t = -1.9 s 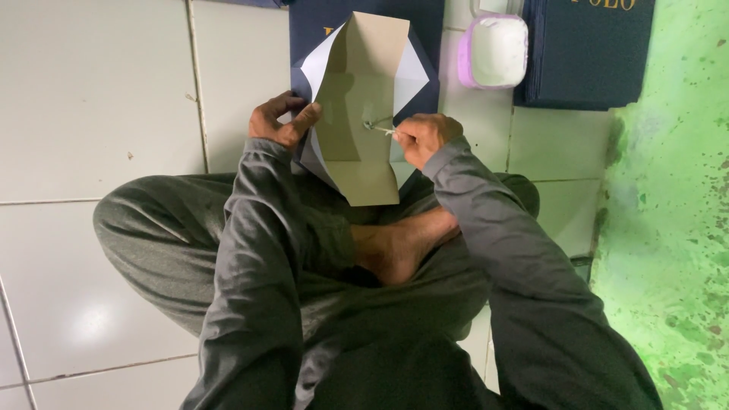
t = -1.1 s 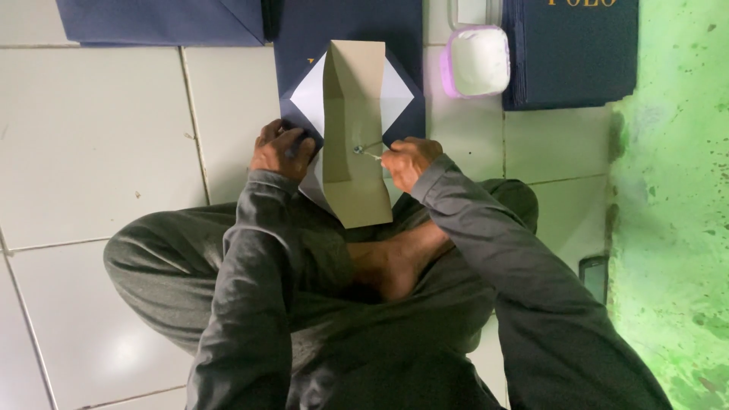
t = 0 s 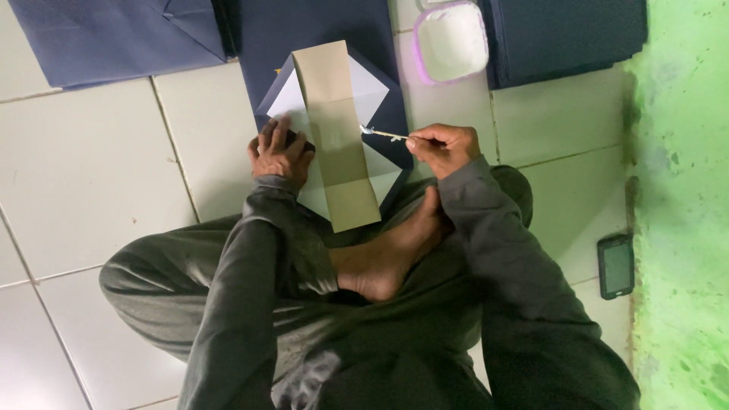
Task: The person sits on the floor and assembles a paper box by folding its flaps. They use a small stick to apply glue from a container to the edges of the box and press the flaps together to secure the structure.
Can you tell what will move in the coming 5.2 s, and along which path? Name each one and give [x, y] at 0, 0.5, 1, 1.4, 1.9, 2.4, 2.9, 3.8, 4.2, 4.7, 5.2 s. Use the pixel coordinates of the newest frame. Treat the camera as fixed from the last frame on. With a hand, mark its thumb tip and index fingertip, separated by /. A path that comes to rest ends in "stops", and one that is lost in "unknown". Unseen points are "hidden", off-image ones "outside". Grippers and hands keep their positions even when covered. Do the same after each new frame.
navy paper bag with cardboard-lined base: [330, 108] [326, 111] [322, 109] [316, 109] [317, 118] [318, 115] [315, 116] [305, 124] stops
small glue applicator stick: [385, 134] [401, 133] [423, 111] [452, 63] [437, 80] [448, 74] [426, 78] [379, 124] [360, 139] [366, 149] [363, 151]
left hand: [311, 156]/[302, 136] [301, 143]/[292, 133] [379, 182]/[348, 163] [386, 185]/[344, 167] [387, 195]/[354, 176] [375, 192]/[358, 176] [376, 189]/[363, 168] [432, 219]/[409, 185] [438, 217]/[421, 194] [443, 228]/[424, 203] [437, 230]/[423, 207]
right hand: [407, 141]/[410, 139] [424, 145]/[430, 142] [444, 126]/[448, 123] [466, 75]/[465, 75] [450, 90]/[449, 96] [463, 83]/[464, 83] [444, 85]/[444, 86] [403, 128]/[410, 122] [372, 140]/[383, 151] [379, 150]/[396, 159] [372, 148]/[389, 158]

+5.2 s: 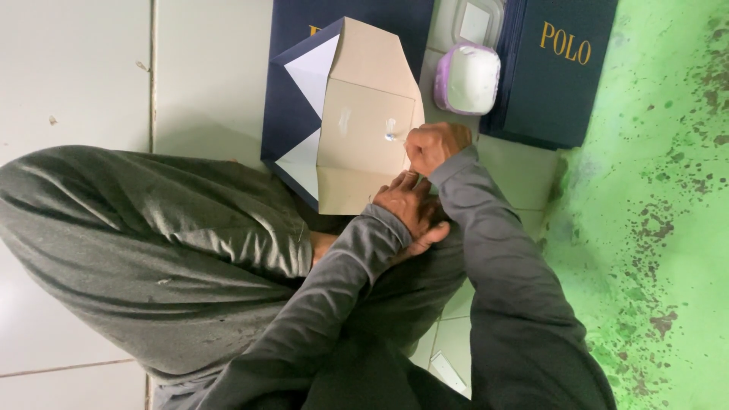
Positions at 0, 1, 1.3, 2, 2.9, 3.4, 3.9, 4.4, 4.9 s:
small glue applicator stick: [399, 138] [403, 127] [400, 137] [402, 126] [402, 123] [401, 126] [398, 130] [401, 143] [504, 74]
left hand: [451, 231]/[435, 208] [454, 227]/[435, 195] [451, 231]/[431, 207] [446, 224]/[429, 194] [448, 218]/[432, 181] [452, 228]/[429, 200] [450, 226]/[428, 201] [453, 221]/[434, 192] [418, 193]/[402, 158]
right hand: [409, 138]/[421, 153] [419, 127]/[420, 143] [415, 135]/[414, 152] [417, 129]/[422, 144] [422, 128]/[422, 140] [418, 128]/[420, 144] [413, 136]/[415, 150] [417, 139]/[416, 150] [512, 97]/[515, 96]

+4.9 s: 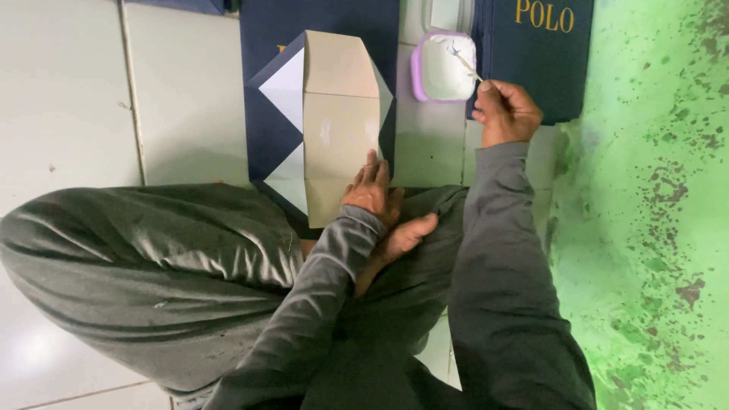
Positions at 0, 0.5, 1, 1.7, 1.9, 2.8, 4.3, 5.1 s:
navy paper bag with cardboard-lined base: [327, 100] [345, 97] [350, 96] [351, 99] [351, 99] [349, 110] [367, 120] [357, 131]
small glue applicator stick: [468, 66] [456, 106] stops
left hand: [403, 195]/[384, 162] [341, 165]/[338, 142] [291, 151]/[287, 106] [318, 155]/[304, 106] [317, 155]/[305, 107] [312, 160]/[313, 118] [307, 159]/[298, 137] [303, 142]/[310, 131]
right hand: [481, 87]/[484, 85] [451, 107]/[466, 92] [382, 149]/[395, 111] [359, 160]/[381, 112] [359, 159]/[380, 111] [362, 203]/[362, 163] [414, 158]/[413, 149] [391, 148]/[385, 139]

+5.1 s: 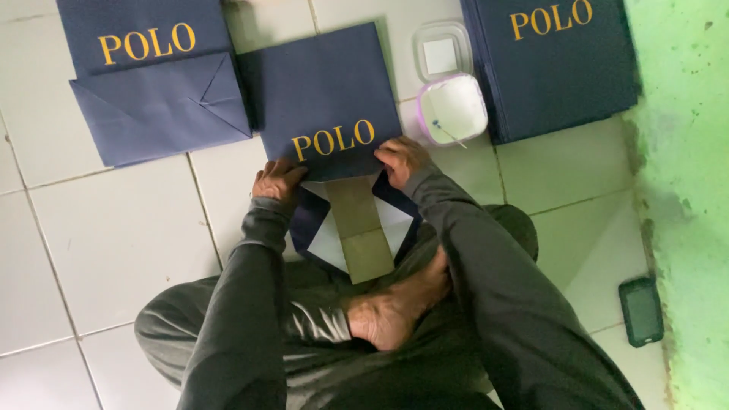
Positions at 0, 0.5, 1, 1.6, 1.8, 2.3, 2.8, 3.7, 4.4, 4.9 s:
navy paper bag with cardboard-lined base: [339, 159] [336, 150] [335, 147] [328, 138] [331, 135] [331, 125] [326, 146] stops
small glue applicator stick: [450, 136] [450, 136] [450, 136] [450, 136] [450, 136] [450, 136] [440, 117] [433, 101] [445, 97] [462, 114]
left hand: [301, 182]/[305, 171] [308, 192]/[309, 163] [283, 169]/[274, 164] [309, 188]/[298, 162] [312, 186]/[297, 157] [308, 184]/[297, 161] [262, 204]/[248, 193] [273, 200]/[259, 189] [274, 199]/[259, 189] [256, 184]/[254, 171]
right hand: [386, 164]/[376, 158] [388, 172]/[371, 149] [379, 143]/[389, 129] [369, 172]/[362, 143] [372, 188]/[362, 159] [401, 153]/[396, 138] [443, 127]/[447, 111] [438, 102]/[444, 96] [463, 98]/[466, 100] [482, 115]/[484, 118]

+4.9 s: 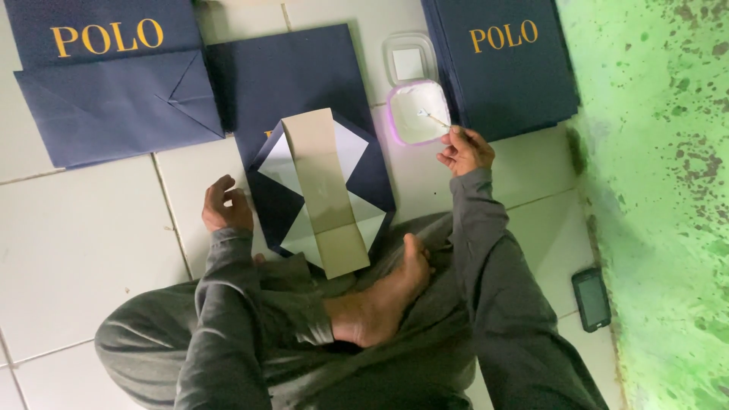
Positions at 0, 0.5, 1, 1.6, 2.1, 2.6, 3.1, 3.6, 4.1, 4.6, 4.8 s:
small glue applicator stick: [437, 121] [433, 124] [423, 139] [419, 145] [414, 140] [300, 133] [421, 109] [420, 118] [333, 135] [284, 129] [280, 129]
left hand: [232, 189]/[230, 176] [247, 176]/[243, 154] [261, 179]/[260, 163] [253, 173]/[254, 156] [234, 159]/[247, 147] [255, 162]/[266, 146] [261, 156]/[266, 141] [261, 156]/[265, 142] [261, 155]/[270, 142] [278, 174]/[279, 143] [279, 178]/[280, 142]
right hand: [453, 123]/[454, 127] [456, 135]/[454, 137] [448, 146]/[449, 149] [437, 159]/[434, 162] [437, 158]/[435, 158] [378, 147]/[378, 143] [449, 122]/[449, 122] [456, 135]/[454, 136] [389, 157]/[391, 153] [351, 148]/[353, 145] [347, 148]/[350, 145]

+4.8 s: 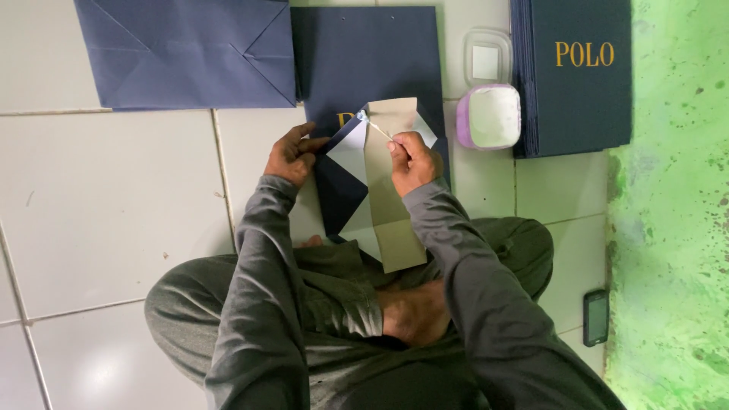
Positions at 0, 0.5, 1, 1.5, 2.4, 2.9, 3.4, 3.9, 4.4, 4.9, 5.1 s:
small glue applicator stick: [377, 128] [374, 130] [375, 127] [380, 119] [381, 120] [364, 140] [373, 133] [373, 131] [358, 138] [348, 151] [360, 141]
right hand: [390, 143]/[394, 141] [389, 145]/[390, 142] [389, 142]/[390, 140] [394, 135]/[395, 132] [396, 138]/[395, 135] [381, 155]/[379, 153] [387, 151]/[386, 148] [382, 149]/[381, 146] [376, 154]/[372, 150] [367, 165]/[360, 161] [379, 158]/[374, 153]

